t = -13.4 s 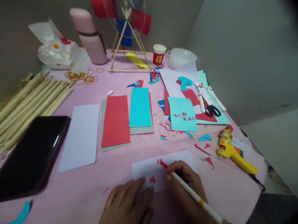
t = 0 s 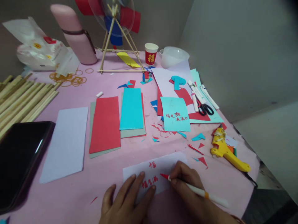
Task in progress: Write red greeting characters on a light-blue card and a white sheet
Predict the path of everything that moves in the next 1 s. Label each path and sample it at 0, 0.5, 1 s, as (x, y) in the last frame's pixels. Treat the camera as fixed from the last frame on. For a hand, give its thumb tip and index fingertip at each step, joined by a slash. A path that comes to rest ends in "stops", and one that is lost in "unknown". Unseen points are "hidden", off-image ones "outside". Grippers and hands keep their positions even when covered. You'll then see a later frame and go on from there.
white marker pen with red tip: (196, 190) (188, 184) (193, 189)
right hand: (174, 183)/(174, 186) (166, 176)/(168, 172) (171, 181)/(174, 185)

